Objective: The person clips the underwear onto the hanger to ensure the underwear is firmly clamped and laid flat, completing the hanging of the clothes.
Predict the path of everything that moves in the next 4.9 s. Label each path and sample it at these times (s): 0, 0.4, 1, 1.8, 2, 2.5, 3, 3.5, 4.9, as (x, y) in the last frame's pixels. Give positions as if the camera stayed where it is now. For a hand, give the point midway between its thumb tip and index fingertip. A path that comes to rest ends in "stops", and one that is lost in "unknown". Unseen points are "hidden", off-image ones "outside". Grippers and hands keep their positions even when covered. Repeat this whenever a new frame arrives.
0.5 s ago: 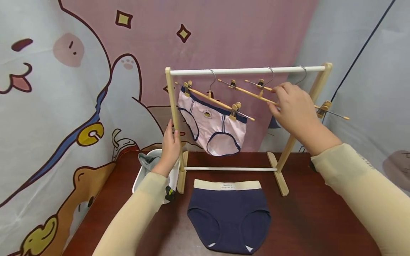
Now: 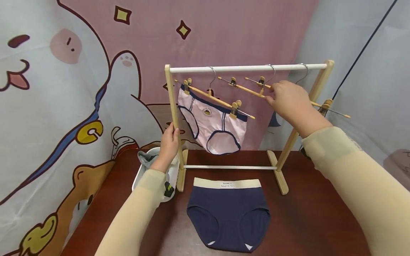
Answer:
wooden clip hanger: (263, 97) (263, 97) (262, 92) (264, 106) (265, 113) (265, 130) (259, 152) (250, 173) (225, 179)
right hand: (274, 96) (269, 99) (270, 96) (273, 110) (274, 117) (273, 133) (268, 156) (257, 176) (235, 181)

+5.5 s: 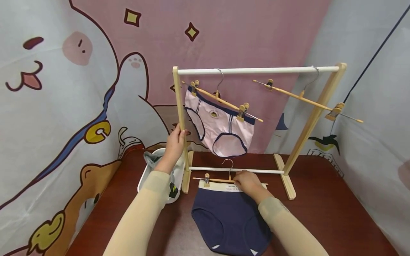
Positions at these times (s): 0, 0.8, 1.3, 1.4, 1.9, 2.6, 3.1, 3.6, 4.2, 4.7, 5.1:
left hand: (189, 128) (190, 127) (189, 127) (189, 127) (189, 126) (204, 175) (205, 185) (204, 185) (205, 183) stops
right hand: (240, 183) (251, 173) (257, 178) (258, 178) (259, 179) (254, 176) (223, 178) (212, 176) stops

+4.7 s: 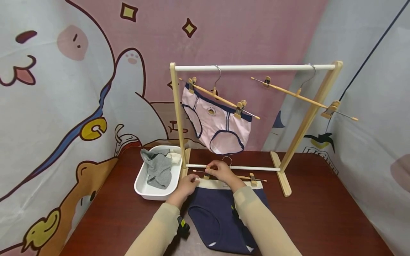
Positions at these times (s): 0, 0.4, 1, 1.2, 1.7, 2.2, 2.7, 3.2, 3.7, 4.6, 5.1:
left hand: (203, 180) (204, 180) (203, 179) (203, 179) (202, 179) (200, 178) (199, 176) (229, 176) (251, 177) (254, 174) (254, 173)
right hand: (210, 170) (209, 171) (208, 172) (208, 172) (206, 172) (219, 168) (260, 175) (267, 188) (267, 190) (266, 191) (263, 188)

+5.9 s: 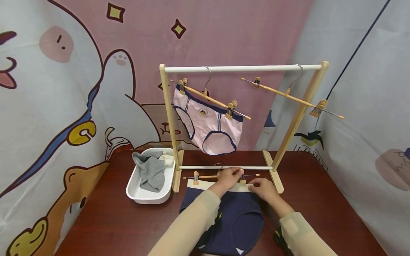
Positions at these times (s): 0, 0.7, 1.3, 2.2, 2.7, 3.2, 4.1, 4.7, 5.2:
left hand: (247, 170) (247, 169) (246, 169) (246, 170) (246, 171) (243, 169) (207, 184) unknown
right hand: (253, 187) (250, 186) (252, 183) (250, 180) (251, 180) (256, 179) (244, 186) (242, 183) (242, 182)

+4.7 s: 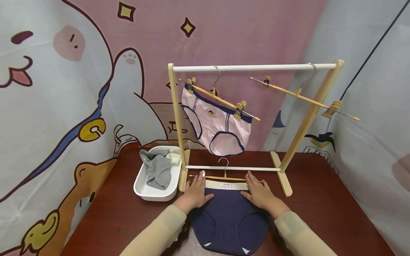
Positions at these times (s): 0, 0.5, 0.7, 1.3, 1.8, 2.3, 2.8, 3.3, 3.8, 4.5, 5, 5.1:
navy underwear with cream waistband: (228, 215) (228, 215) (228, 215) (228, 215) (227, 215) (227, 215) (233, 212) (244, 203) (254, 193) (264, 166) (270, 144) (269, 139)
wooden clip hanger: (226, 178) (226, 178) (226, 178) (226, 179) (225, 179) (226, 179) (238, 176) (253, 170) (262, 161) (264, 135) (267, 110) (267, 105)
right hand: (248, 184) (249, 184) (248, 180) (232, 174) (229, 177) (230, 174) (240, 171) (256, 165) (264, 154) (268, 129) (270, 103) (271, 97)

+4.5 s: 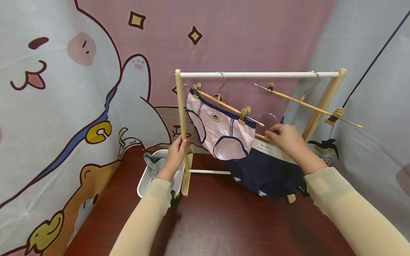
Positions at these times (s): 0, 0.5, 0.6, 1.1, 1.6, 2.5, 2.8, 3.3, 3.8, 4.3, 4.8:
navy underwear with cream waistband: (267, 170) (274, 148) (273, 144) (271, 128) (267, 140) (265, 136) stops
wooden clip hanger: (267, 139) (270, 115) (271, 110) (269, 92) (261, 104) (256, 102) stops
left hand: (192, 137) (191, 138) (191, 138) (191, 138) (191, 138) (191, 138) (191, 138) (187, 140) (177, 172) (167, 202) (166, 203)
right hand: (272, 134) (274, 108) (275, 103) (273, 85) (264, 98) (286, 96) (298, 110) (295, 143) (264, 167) (227, 186) (188, 184)

